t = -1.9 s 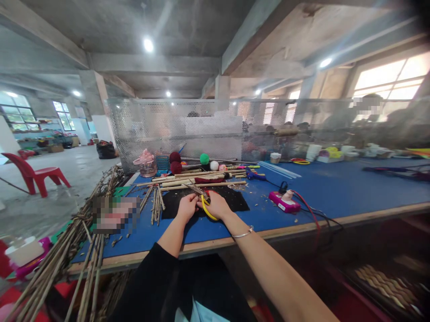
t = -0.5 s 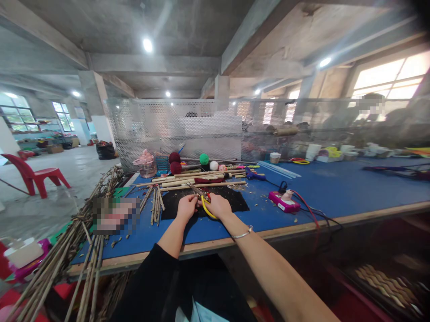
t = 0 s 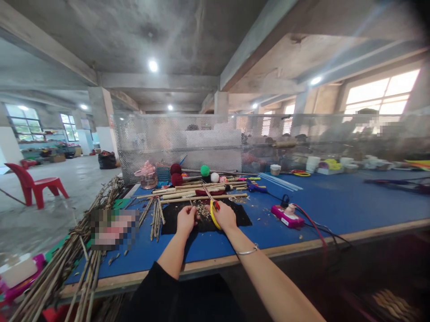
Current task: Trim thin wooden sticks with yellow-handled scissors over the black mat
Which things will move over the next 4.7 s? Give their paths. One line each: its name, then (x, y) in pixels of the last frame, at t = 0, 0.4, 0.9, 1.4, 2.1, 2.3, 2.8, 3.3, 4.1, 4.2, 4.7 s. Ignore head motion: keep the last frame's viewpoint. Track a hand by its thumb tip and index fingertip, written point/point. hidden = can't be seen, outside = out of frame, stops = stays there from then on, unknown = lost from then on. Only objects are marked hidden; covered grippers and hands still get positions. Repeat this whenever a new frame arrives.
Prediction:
yellow-handled scissors: (213, 207) (208, 208) (208, 207) (206, 211) (207, 211) (207, 211) (206, 212) stops
right hand: (208, 206)/(214, 208) (206, 209)/(212, 211) (205, 210)/(212, 210) (202, 218)/(208, 209) (202, 214)/(209, 209) (203, 215)/(208, 209) (201, 218)/(209, 211) stops

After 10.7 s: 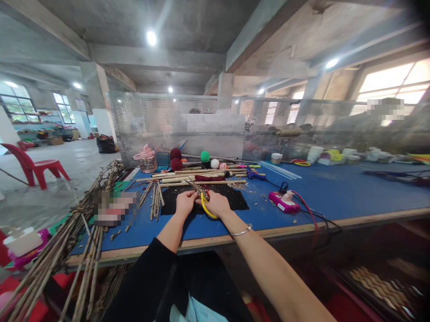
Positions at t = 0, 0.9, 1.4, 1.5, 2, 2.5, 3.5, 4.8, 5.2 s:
yellow-handled scissors: (204, 198) (215, 189) (214, 197) (213, 199) (209, 186) (206, 194) (208, 194) (206, 198) (205, 198)
short thin wooden stick: (197, 193) (190, 188) (191, 188) (191, 188) (191, 188) (194, 189) (194, 189) (197, 191) (198, 192)
right hand: (198, 201)/(207, 198) (210, 201)/(213, 195) (212, 206)/(215, 199) (214, 209)/(215, 201) (205, 197)/(207, 193) (202, 198)/(205, 193) (204, 196)/(208, 193) (198, 201)/(208, 198) (198, 202)/(209, 196)

